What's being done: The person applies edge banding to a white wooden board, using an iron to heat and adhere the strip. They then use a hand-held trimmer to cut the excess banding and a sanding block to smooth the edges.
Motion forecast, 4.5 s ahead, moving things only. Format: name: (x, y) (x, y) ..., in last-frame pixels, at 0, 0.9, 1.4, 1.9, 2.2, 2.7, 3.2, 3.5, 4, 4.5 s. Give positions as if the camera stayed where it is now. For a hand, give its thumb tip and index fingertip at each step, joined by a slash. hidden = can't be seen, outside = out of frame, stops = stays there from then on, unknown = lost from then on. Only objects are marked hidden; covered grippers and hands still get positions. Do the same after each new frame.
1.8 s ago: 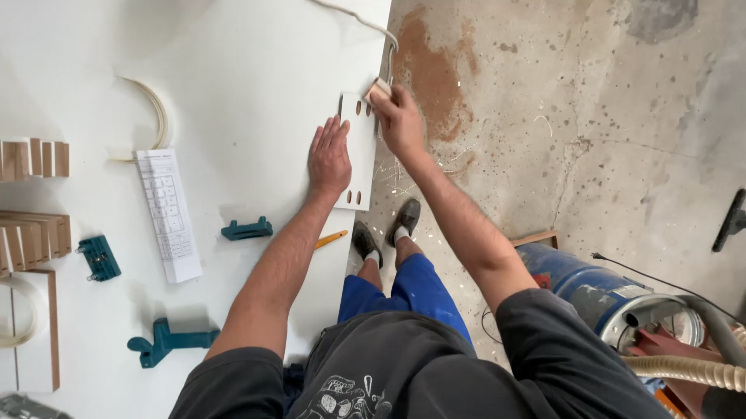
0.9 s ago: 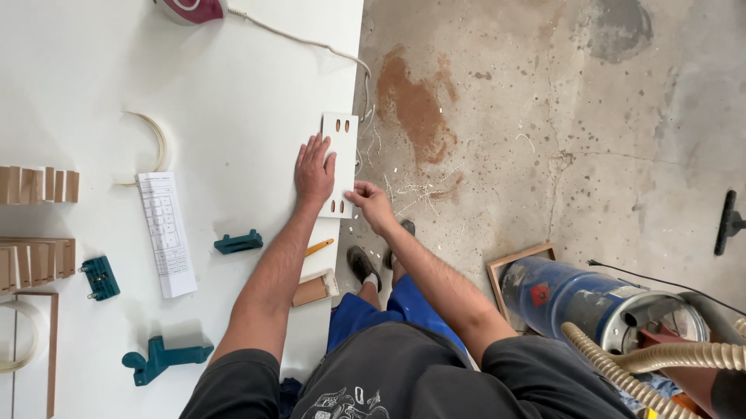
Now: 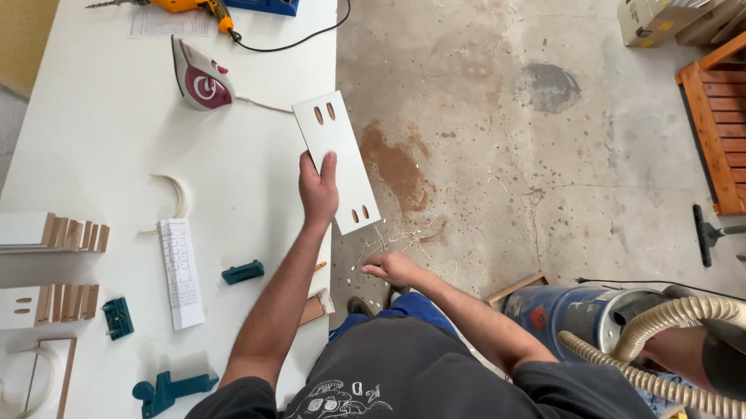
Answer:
white board with pocket holes: (337, 163) (379, 192) (384, 169) (309, 199) (268, 203) (219, 210) (93, 181) (73, 191) (80, 196) (80, 196)
white board with pocket holes: (14, 307) (14, 307) (14, 307) (14, 307) (14, 307) (14, 307) (14, 307) (14, 307) outside (149, 223)
left hand: (330, 155)/(322, 150) (382, 180)/(374, 175) (394, 143)/(382, 137) (298, 180)/(288, 187) (240, 195)/(239, 201) (205, 210)/(211, 216) (228, 242)/(241, 246) (159, 268)/(159, 277) (18, 271)/outside (152, 193)/(133, 241)
right hand: (360, 269)/(363, 269) (397, 167)/(398, 159) (408, 86)/(404, 87) (296, 165)/(289, 161) (257, 180)/(254, 181) (244, 215)/(201, 186) (110, 190)/(82, 169) (89, 202)/(65, 181) (182, 192)/(199, 186) (231, 190)/(194, 167)

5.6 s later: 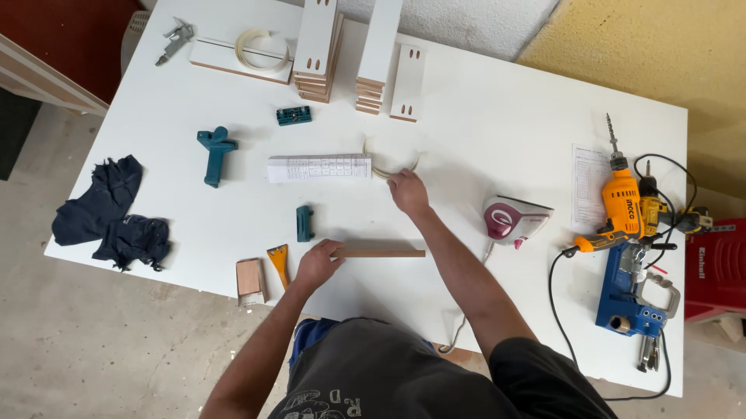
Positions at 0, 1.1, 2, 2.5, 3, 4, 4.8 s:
white edge banding strip: (394, 176) (393, 174) (380, 269) (380, 261) stops
folded printed paper sheet: (319, 168) (319, 168) (319, 168) (319, 168) (319, 168) (319, 168) (356, 213)
left hand: (344, 259)/(344, 246) (332, 236)/(331, 219) (338, 270)/(335, 265) (335, 260)/(334, 254) (333, 256)/(332, 251) (335, 255)/(332, 253) (351, 220)/(356, 212)
right hand: (390, 181)/(390, 181) (410, 167)/(407, 164) (423, 270)/(423, 263) (423, 259)/(423, 254) stops

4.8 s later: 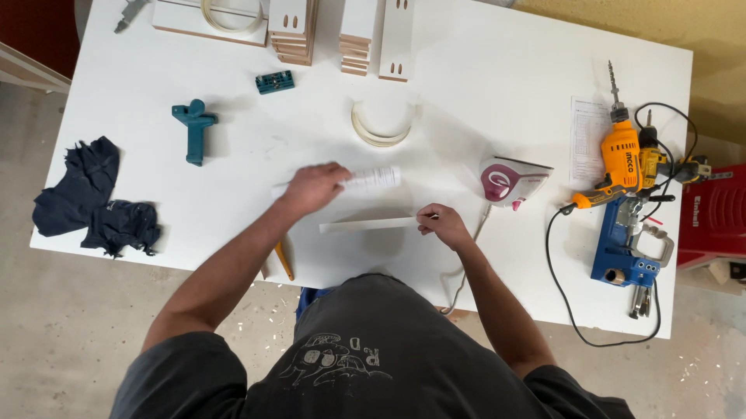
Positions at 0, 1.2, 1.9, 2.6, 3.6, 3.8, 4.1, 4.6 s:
folded printed paper sheet: (346, 182) (376, 224) (371, 222) (377, 223) (374, 224) (374, 224) (374, 224) (365, 225)
purple and white clothes iron: (512, 182) (512, 182) (512, 182) (513, 181) (435, 226) (427, 225) (418, 225) (407, 227)
left hand: (341, 189)/(346, 180) (344, 229)/(348, 232) (342, 234)/(342, 229) (383, 227)/(381, 230) (382, 227)/(383, 226) (382, 227)/(382, 226) (377, 227)/(374, 228) (334, 232)/(334, 224)
right hand: (418, 219)/(419, 217) (417, 224)/(417, 224) (416, 225)/(416, 222) (496, 203)/(512, 201) (428, 221)/(447, 218) (421, 222)/(439, 217) (412, 223)/(430, 216) (397, 228)/(418, 217)

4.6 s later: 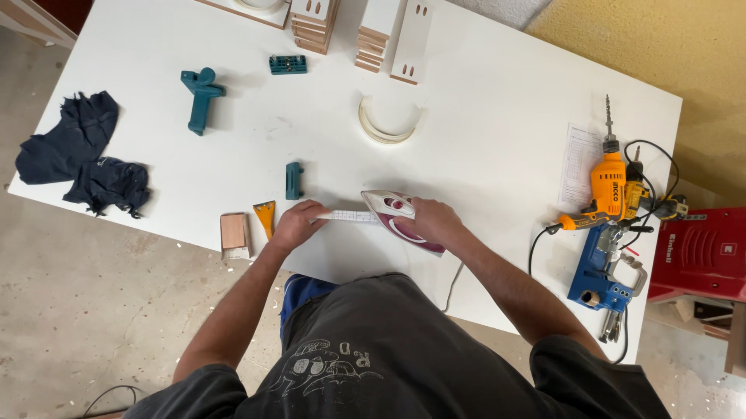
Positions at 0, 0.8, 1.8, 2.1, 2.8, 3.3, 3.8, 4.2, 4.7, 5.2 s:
white board with pocket holes: (366, 219) (351, 217) (354, 218) (355, 218) (358, 215) (352, 216) hidden hidden hidden hidden
folded printed paper sheet: (360, 216) (320, 213) (321, 213) (321, 213) (361, 214) (346, 214) (400, 216) stops
purple and white clothes iron: (403, 220) (340, 219) (308, 217) (348, 217) (423, 222) (384, 220) (321, 215) (299, 213) stops
left hand: (328, 219)/(330, 212) (323, 221)/(318, 213) (319, 221)/(317, 211) (322, 221)/(319, 211) (323, 223)/(319, 213) (322, 223)/(319, 213) (322, 221)/(320, 213) (315, 221)/(312, 216) stops
right hand: (394, 219)/(415, 213) (335, 220)/(356, 210) (303, 221)/(329, 209) (343, 219)/(367, 207) (416, 221)/(440, 214) (377, 222)/(398, 210) (314, 217)/(338, 206) (291, 215)/(318, 204) stops

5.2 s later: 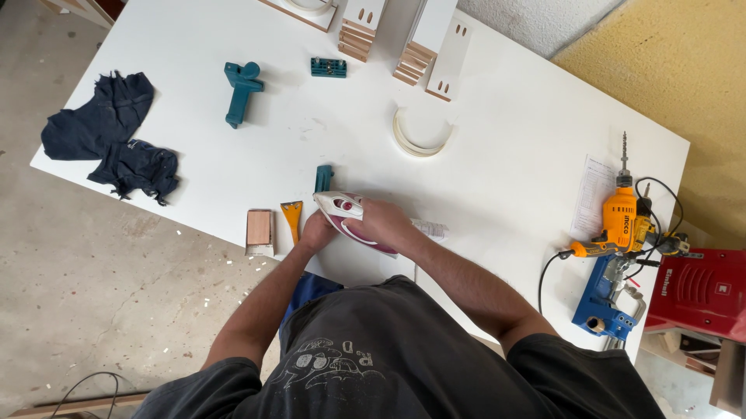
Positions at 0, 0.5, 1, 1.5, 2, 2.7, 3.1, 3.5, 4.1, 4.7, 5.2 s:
white board with pocket holes: hidden hidden hidden (389, 222) (392, 223) (392, 224) (392, 224) (403, 226) stops
small wooden block: (259, 227) (259, 227) (259, 227) (259, 227) (259, 227) (259, 227) (259, 227) (259, 227) (259, 227) (266, 214) (278, 191)
folded printed paper sheet: (428, 228) (428, 228) (345, 217) (381, 220) (387, 221) (429, 227) (388, 220) (387, 219) (342, 160) (350, 155) (350, 155)
purple and white clothes iron: (354, 220) (355, 220) (382, 223) (446, 235) (467, 239) (375, 225) (479, 246) (537, 205) (528, 216) stops
left hand: (344, 225)/(342, 219) (345, 225)/(342, 219) (354, 225)/(353, 216) (354, 224)/(352, 216) (354, 226)/(352, 216) (351, 225)/(349, 219) (350, 227)/(344, 212) (335, 217)/(332, 213) (293, 155)/(285, 156) (278, 226)/(256, 206) (278, 190)/(278, 193)
right hand: (341, 219)/(362, 211) (342, 219)/(363, 210) (371, 223)/(390, 214) (437, 234)/(455, 225) (457, 236)/(473, 231) (357, 226)/(377, 216) (470, 242)/(488, 240) (530, 222)/(544, 229) (511, 230)/(523, 238) (468, 256)/(469, 257) (405, 267)/(401, 266)

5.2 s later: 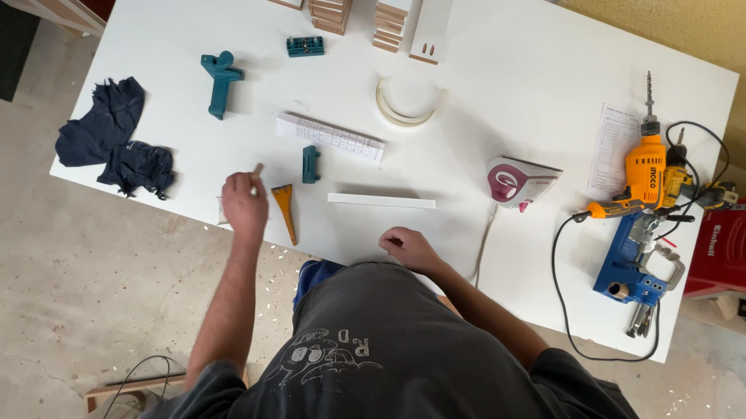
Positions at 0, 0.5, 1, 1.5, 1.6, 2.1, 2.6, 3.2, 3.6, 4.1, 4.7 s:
white board with pocket holes: (381, 200) (381, 200) (378, 197) (368, 198) (366, 199) (369, 198) (374, 198) stops
small wooden block: (255, 177) (437, 213) (435, 199) (370, 197) (354, 197) (341, 200) (420, 208) (404, 200) (343, 201) (356, 200) (455, 222)
white edge banding strip: (381, 200) (381, 200) (379, 198) (358, 198) (344, 199) (372, 200) (376, 199) stops
left hand: (252, 175)/(252, 179) (332, 220)/(321, 208) (343, 204)/(342, 194) stops
right hand: (381, 242)/(380, 241) (428, 220)/(440, 196) (431, 211)/(438, 195) (366, 208)/(373, 194) (351, 206)/(358, 191) (341, 211)/(343, 190) (418, 218)/(425, 201) (400, 212)/(406, 196) (341, 208)/(345, 193) (354, 207)/(359, 193) (453, 233)/(459, 217)

